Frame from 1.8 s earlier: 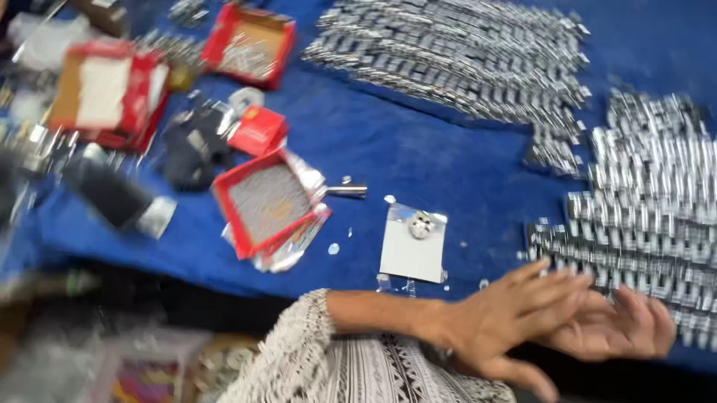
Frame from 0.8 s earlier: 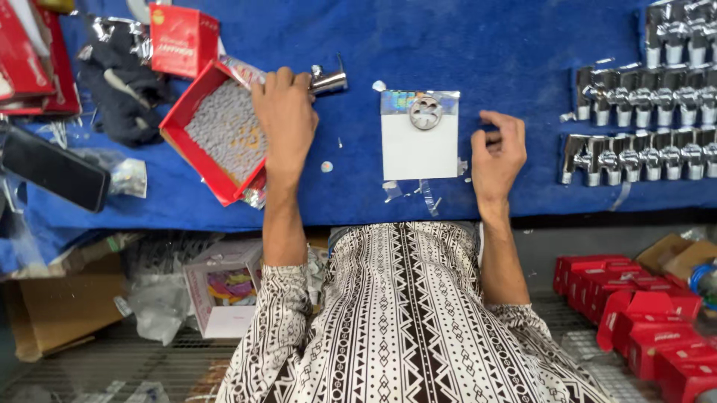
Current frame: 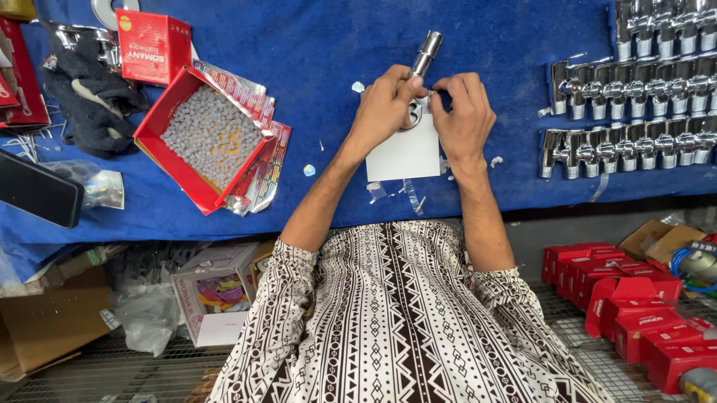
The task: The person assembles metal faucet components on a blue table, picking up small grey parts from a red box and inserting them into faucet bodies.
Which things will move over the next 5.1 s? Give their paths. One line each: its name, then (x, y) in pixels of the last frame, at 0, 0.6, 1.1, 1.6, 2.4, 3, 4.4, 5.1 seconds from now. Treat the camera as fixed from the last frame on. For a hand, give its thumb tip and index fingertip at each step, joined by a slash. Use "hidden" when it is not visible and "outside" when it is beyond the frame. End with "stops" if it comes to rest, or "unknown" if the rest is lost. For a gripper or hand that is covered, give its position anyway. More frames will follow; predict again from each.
chrome faucet body: (421, 64) (419, 63) (419, 129) (396, 159) (396, 147) (381, 137) (412, 142) (475, 183)
small holographic sticker: hidden (436, 98) (493, 81) (424, 91) (441, 84) (385, 152) hidden hidden
left hand: (418, 78)/(417, 80) (417, 77)/(416, 81) (416, 158)/(406, 144) (398, 183)/(390, 161) (374, 164)/(401, 162) (376, 158)/(390, 154) (391, 171)/(390, 157) (420, 177)/(442, 185)
right hand: (436, 94)/(439, 89) (437, 100)/(442, 98) (484, 124)/(503, 87) (421, 141)/(436, 93) (435, 133)/(452, 93) (446, 176)/(403, 153) (406, 170)/(390, 151) (442, 178)/(448, 155)

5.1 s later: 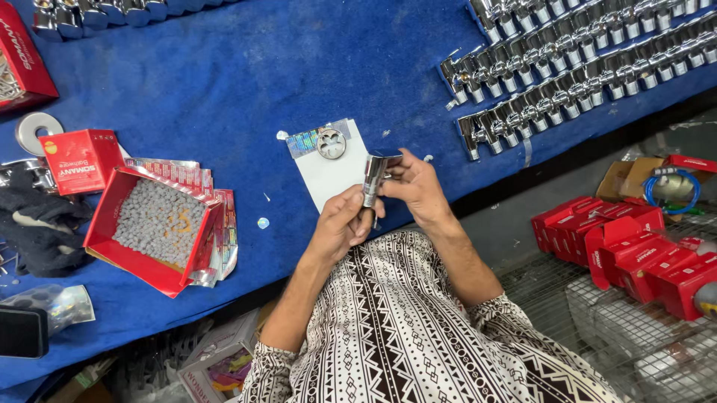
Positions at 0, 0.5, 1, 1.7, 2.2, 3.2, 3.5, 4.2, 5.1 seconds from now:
chrome faucet body: (374, 180) (439, 79) outside hidden hidden hidden hidden hidden hidden
chrome faucet body: hidden hidden hidden hidden hidden (318, 220) (320, 225) (331, 219) (374, 122)
left hand: (356, 192)/(381, 192) (387, 229)/(387, 220) (375, 239)/(379, 225) (387, 228)/(388, 213) (384, 235)/(382, 218) (322, 235)/(311, 201) (315, 237)/(306, 221) (319, 245)/(312, 227) (140, 236)/(136, 231)
right hand: (381, 187)/(380, 165) (441, 86)/(447, 68) outside (358, 97)/(355, 81) outside (336, 225)/(328, 201) (339, 234)/(326, 213) (345, 189)/(335, 190) (370, 135)/(371, 113)

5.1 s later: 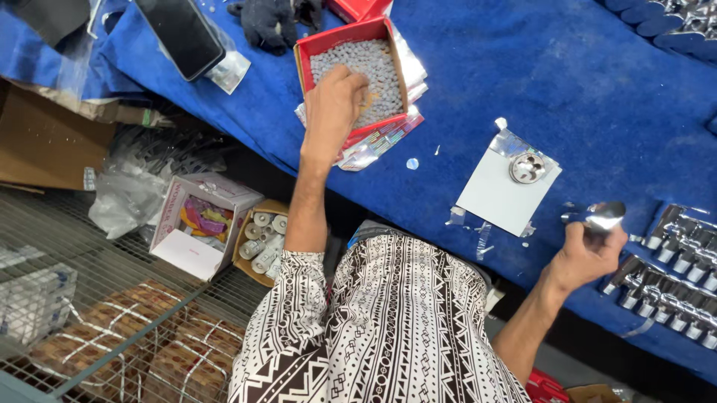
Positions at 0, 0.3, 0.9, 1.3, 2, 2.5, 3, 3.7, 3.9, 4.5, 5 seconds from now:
chrome faucet body: (594, 217) (593, 206) (587, 198) (593, 204) (528, 205) (529, 204) (523, 212) (518, 215) (492, 216) (489, 216) (480, 140)
left hand: (363, 88)/(366, 82) (371, 94)/(374, 91) (370, 87)/(373, 84) (380, 85)/(380, 78) (513, 191)/(523, 178) (514, 208)/(527, 200) (508, 218)/(525, 193) (493, 209)/(512, 208) (488, 220)/(497, 208) (477, 221)/(489, 210) (469, 151)/(480, 159)
right hand: (574, 219)/(603, 210) (567, 209)/(597, 200) (566, 204)/(588, 191) (569, 208)/(598, 199) (510, 216)/(544, 198) (494, 214)/(531, 202) (490, 218)/(531, 209) (497, 228)/(530, 204) (489, 245)/(515, 218) (504, 225)/(519, 203) (521, 185)/(550, 163)

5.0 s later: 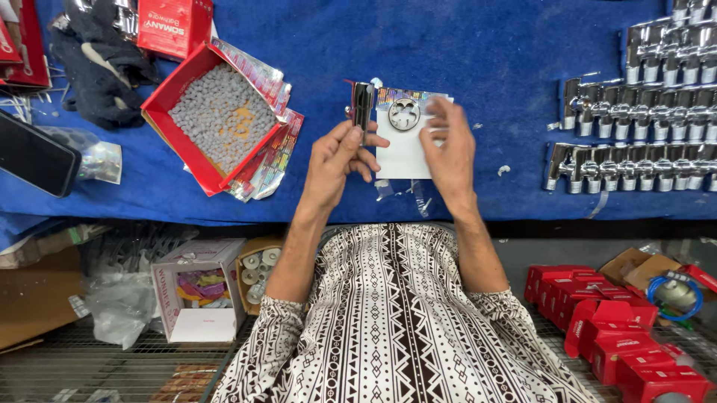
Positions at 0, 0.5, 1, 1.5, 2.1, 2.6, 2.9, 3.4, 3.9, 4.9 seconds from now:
chrome faucet body: (362, 112) (428, 70) (429, 68) (430, 70) (423, 68) (423, 69) (401, 70) (359, 141) (394, 75) (398, 80)
left hand: (355, 129)/(374, 127) (422, 86)/(431, 92) (425, 83)/(433, 90) (427, 86)/(433, 91) (424, 85)/(423, 88) (423, 86)/(423, 88) (397, 87)/(408, 84) (351, 153)/(367, 153) (384, 88)/(401, 92) (392, 98)/(406, 95)
right hand: (428, 129)/(439, 96) (446, 107)/(452, 88) (449, 100)/(450, 93) (445, 105)/(443, 87) (443, 105)/(441, 93) (439, 102)/(437, 94) (433, 105)/(433, 88) (432, 99)/(433, 91) (428, 98)/(432, 91) (464, 121)/(466, 117)

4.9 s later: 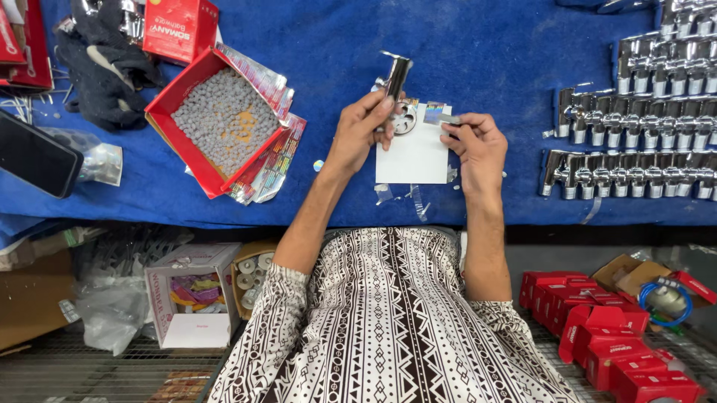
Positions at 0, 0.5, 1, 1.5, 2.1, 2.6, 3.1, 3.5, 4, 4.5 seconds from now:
chrome faucet body: (394, 84) (415, 154) (418, 157) (415, 170) (425, 167) (398, 142) (401, 144) (402, 146) (414, 152) (418, 158)
small holographic sticker: (449, 119) (417, 92) (426, 102) (450, 121) (439, 99) (434, 162) (416, 162) (410, 158) (411, 161) (414, 163)
left hand: (388, 102)/(402, 99) (409, 186)/(418, 174) (411, 189)/(412, 172) (388, 176)/(390, 158) (416, 201)/(420, 185) (404, 176)/(392, 160) (405, 178)/(391, 162) (405, 179)/(390, 163) (410, 183)/(401, 170) (404, 181)/(416, 180)
right hand: (459, 125)/(461, 121) (427, 138)/(432, 99) (431, 148)/(440, 110) (427, 177)/(458, 133) (436, 155)/(457, 110) (474, 177)/(448, 164) (454, 175)/(428, 165) (448, 173)/(426, 161) (433, 166)/(425, 158) (430, 165)/(433, 154)

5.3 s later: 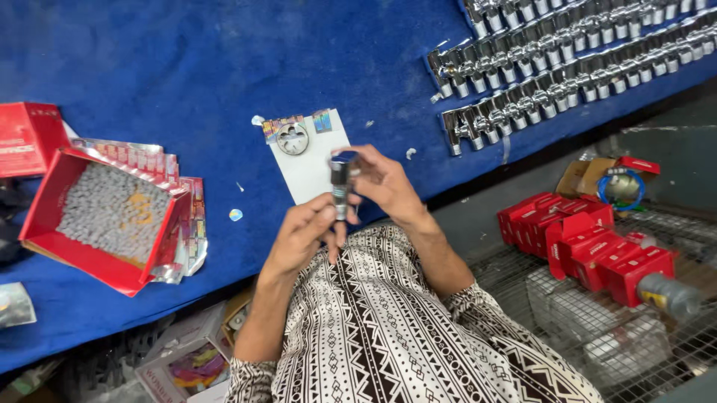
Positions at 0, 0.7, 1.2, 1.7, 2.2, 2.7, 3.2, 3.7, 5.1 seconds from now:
chrome faucet body: (341, 185) (408, 74) (397, 85) stops
chrome faucet body: hidden hidden hidden (331, 207) (333, 192) (318, 183) (377, 108) (371, 105) (314, 175)
left hand: (330, 208)/(354, 200) (344, 206)/(355, 198) (327, 200)/(338, 190) (319, 204)/(323, 186) (322, 214)/(318, 197) (291, 192)/(308, 179) (127, 235)/(125, 231) (133, 222)/(129, 219) (303, 196)/(292, 191)
right hand: (354, 179)/(344, 156) (420, 68)/(427, 52) outside (339, 193)/(323, 178) (339, 176)/(329, 179) (317, 200)/(308, 178) (369, 121)/(375, 98) (364, 121)/(369, 100) (319, 196)/(318, 167)

